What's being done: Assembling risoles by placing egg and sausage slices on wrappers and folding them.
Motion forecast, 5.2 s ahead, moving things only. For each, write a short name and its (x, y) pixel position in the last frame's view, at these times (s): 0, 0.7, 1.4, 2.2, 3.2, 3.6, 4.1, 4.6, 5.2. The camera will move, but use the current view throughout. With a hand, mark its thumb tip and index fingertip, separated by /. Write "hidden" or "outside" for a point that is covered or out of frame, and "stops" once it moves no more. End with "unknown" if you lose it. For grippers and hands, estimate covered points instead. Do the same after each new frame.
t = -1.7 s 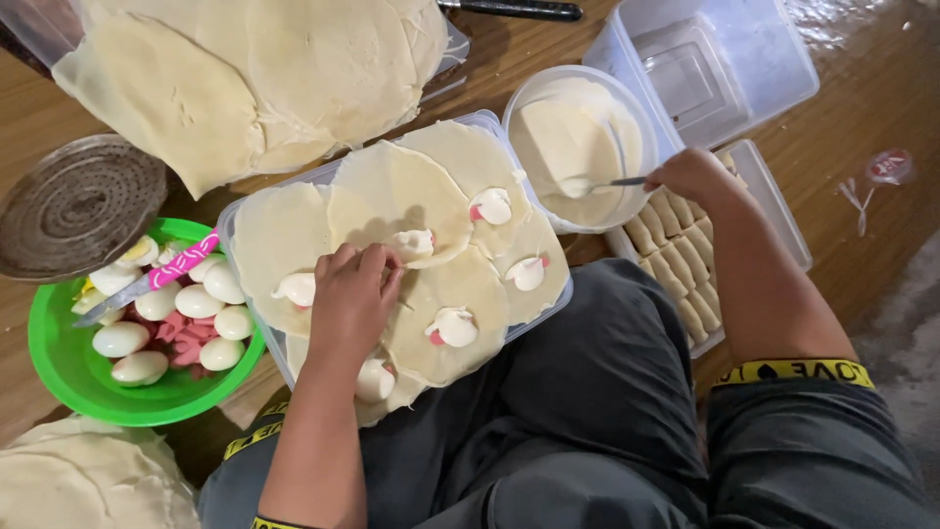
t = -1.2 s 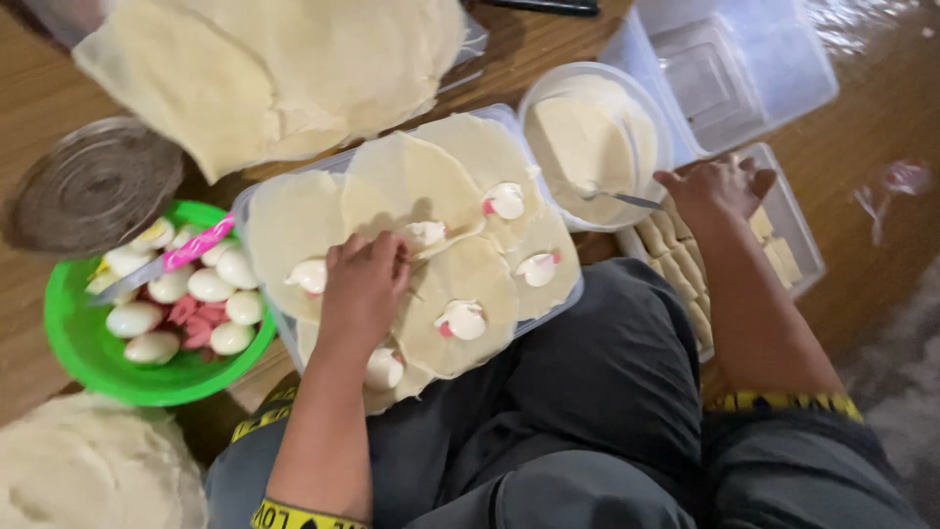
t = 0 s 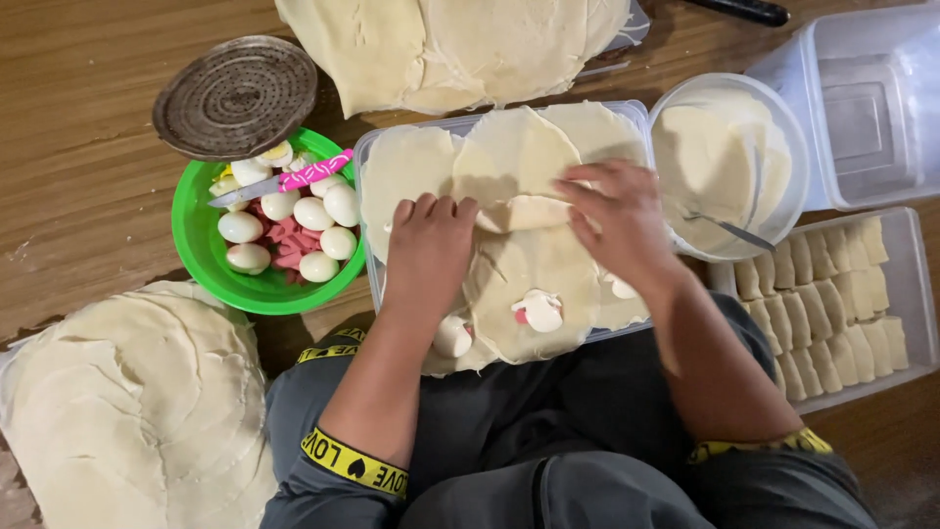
risole wrapper with filling: (519, 184) (535, 170) (526, 173) (526, 162) (532, 151) (531, 154) (557, 139) (656, 314) (760, 340)
left hand: (462, 216)/(465, 223) (522, 201)/(511, 181) (519, 234)/(518, 206) (513, 203)/(501, 175) (513, 173)/(508, 158) (500, 156)/(499, 148) (545, 179)/(550, 126) (615, 273)/(659, 271) (689, 384)/(704, 324)
right hand: (572, 212)/(555, 189) (564, 208)/(559, 213) (540, 231)/(540, 205) (545, 202)/(546, 189) (554, 174)/(549, 150) (565, 153)/(562, 142) (577, 152)/(581, 106) (661, 414)/(666, 271) (774, 344)/(760, 314)

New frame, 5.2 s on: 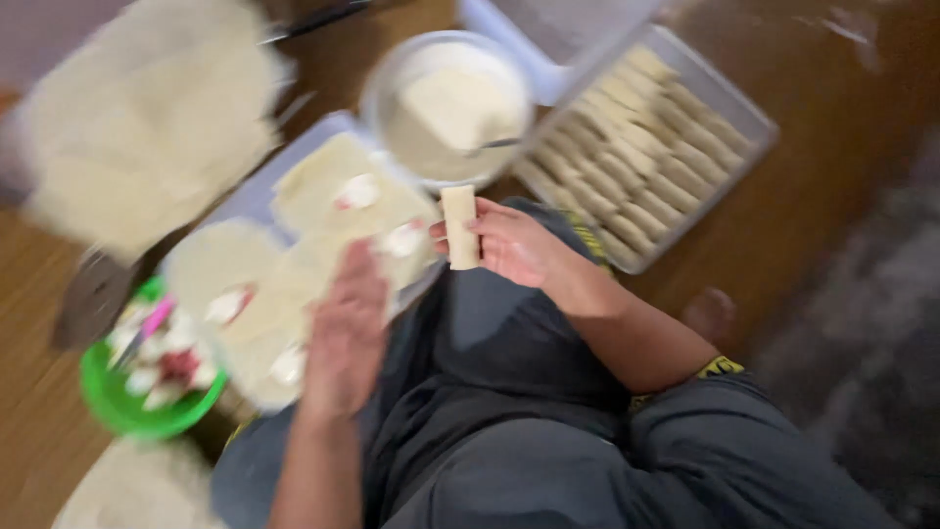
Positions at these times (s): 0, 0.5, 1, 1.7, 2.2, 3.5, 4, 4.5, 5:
risole wrapper with filling: (461, 228) (652, 130) hidden hidden hidden hidden hidden hidden hidden
risole wrapper with filling: (333, 292) (333, 292) (331, 297) (335, 280) (316, 277) (326, 280) (320, 275) (319, 266) (322, 261)
left hand: (314, 307)/(350, 251) (293, 374)/(294, 354) (338, 341)/(324, 335) (329, 313)/(314, 311) (315, 332)/(306, 335) (354, 325)/(336, 301) (330, 305)/(319, 298) (320, 298)/(308, 284) (303, 273)/(300, 275)
right hand: (470, 225)/(449, 208) (657, 150)/(666, 129) (629, 119)/(636, 98) (373, 277)/(362, 269) (338, 311)/(310, 313) (353, 312)/(330, 294) (350, 304)/(323, 282) (331, 280)/(315, 268) (337, 275)/(317, 256)

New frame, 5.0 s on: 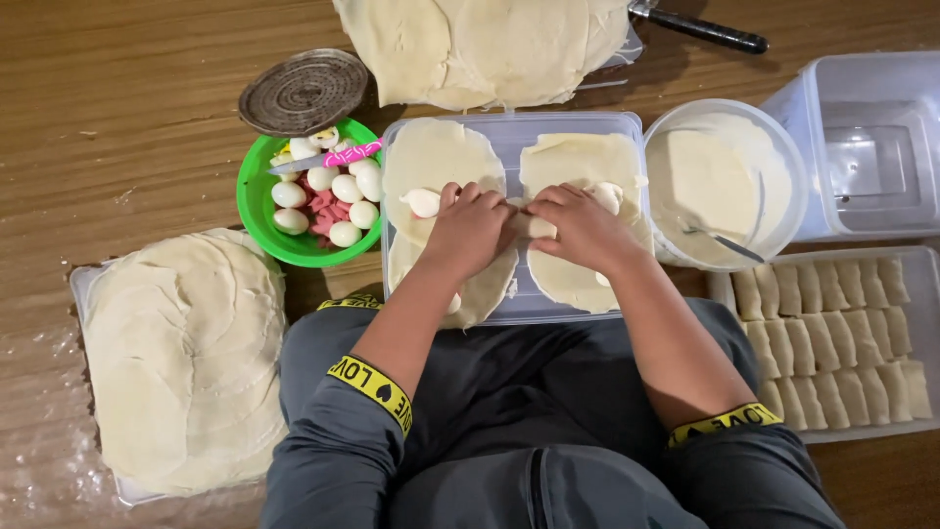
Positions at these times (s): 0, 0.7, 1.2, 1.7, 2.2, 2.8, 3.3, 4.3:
risole wrapper with filling: (530, 223) (536, 193) (562, 223) (669, 225) (903, 334) hidden hidden hidden
risole wrapper with filling: (438, 170) (438, 170) (438, 170) (438, 170) (438, 170) (438, 170) (444, 192) (443, 192)
left hand: (517, 225)/(504, 221) (523, 198)/(523, 179) (562, 228)/(568, 202) (621, 256)/(667, 218) (420, 267)/(425, 245) (357, 183)/(358, 169) (413, 245)/(404, 242) (398, 200)/(391, 203)
right hand: (538, 245)/(533, 217) (549, 217)/(549, 189) (553, 293)/(569, 181) (683, 254)/(675, 200) (888, 349)/(920, 340) (893, 285)/(916, 275) (448, 263)/(445, 256) (446, 228)/(428, 215)

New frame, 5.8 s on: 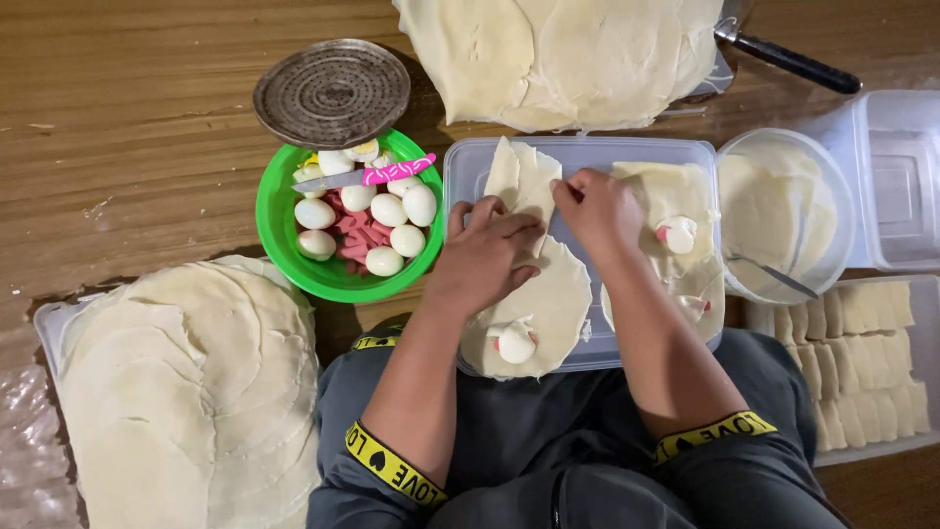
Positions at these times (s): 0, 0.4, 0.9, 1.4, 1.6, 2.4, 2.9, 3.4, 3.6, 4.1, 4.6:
risole wrapper with filling: (520, 188) (525, 191) (521, 195) (534, 177) (537, 180) (541, 168) (553, 183) (677, 225) (795, 311) (874, 360) (868, 336)
left hand: (532, 273)/(537, 233) (499, 243)/(504, 219) (510, 194)/(500, 176) (514, 169)/(509, 151) (525, 169)/(526, 160) (521, 165)/(506, 152) (579, 200)/(573, 158) (641, 269)/(714, 223) (781, 405)/(744, 324) unknown
right hand: (557, 192)/(572, 201) (521, 253)/(529, 225) (541, 216)/(545, 210) (565, 175)/(558, 162) (559, 183)/(545, 167) (568, 180)/(562, 157) (598, 228)/(612, 128) (697, 281)/(744, 207) (845, 343)/(821, 298) (868, 379)/(886, 366) (871, 352)/(880, 341)

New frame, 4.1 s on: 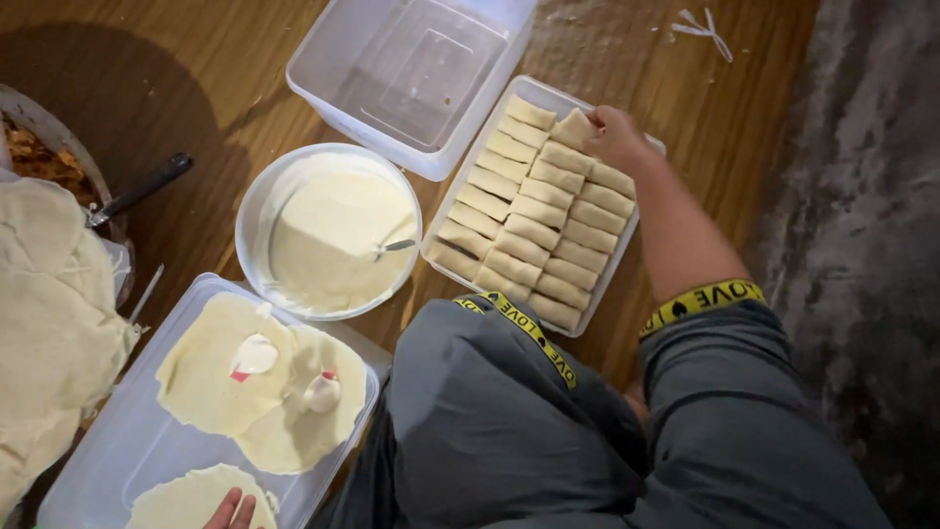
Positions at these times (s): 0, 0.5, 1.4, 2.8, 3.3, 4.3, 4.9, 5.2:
risole wrapper with filling: (574, 129) (564, 107) hidden hidden hidden hidden hidden hidden
risole wrapper with filling: (198, 503) (198, 503) outside outside outside (157, 504) (159, 482) (162, 472)
right hand: (582, 150)/(582, 124) (575, 118)/(574, 101) outside (236, 518)/(224, 520) outside (187, 500)/(174, 496) (193, 467)/(166, 463) (178, 460)/(167, 450)

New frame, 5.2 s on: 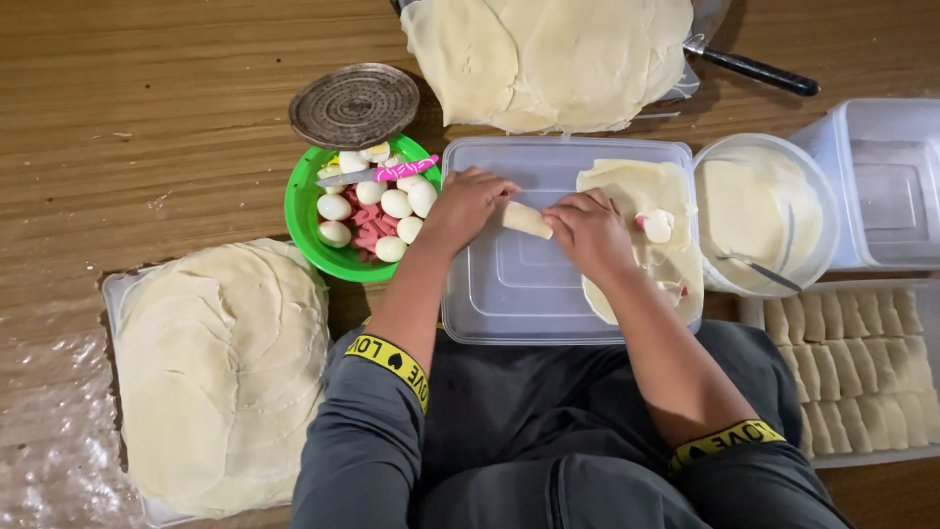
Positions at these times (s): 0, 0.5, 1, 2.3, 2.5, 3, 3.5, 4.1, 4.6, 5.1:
risole wrapper with filling: (526, 220) (594, 257) (736, 330) outside hidden hidden hidden hidden hidden hidden
risole wrapper with filling: (640, 204) (640, 204) (640, 204) (640, 204) (640, 204) (608, 232) (611, 232) (615, 231) (620, 230) (604, 225)
clear plastic lid tray: (570, 240) (570, 240) (570, 240) (573, 238) (580, 234) (550, 242) stops
left hand: (509, 201)/(513, 194) (563, 221)/(604, 229) (633, 282)/(714, 297) (511, 320)/(527, 292) (547, 324)/(537, 290) (605, 280)/(597, 271) (594, 243)/(584, 239) (591, 254)/(597, 243) (608, 266)/(609, 254) (586, 262)/(592, 253)
right hand: (548, 227)/(548, 214) (607, 231)/(614, 211) (735, 362)/(733, 318) (936, 325)/outside (805, 266)/(814, 255) (656, 276)/(661, 261) (657, 240)/(651, 237) (674, 265)/(675, 242) (679, 262)/(679, 247) (635, 263)/(616, 241)

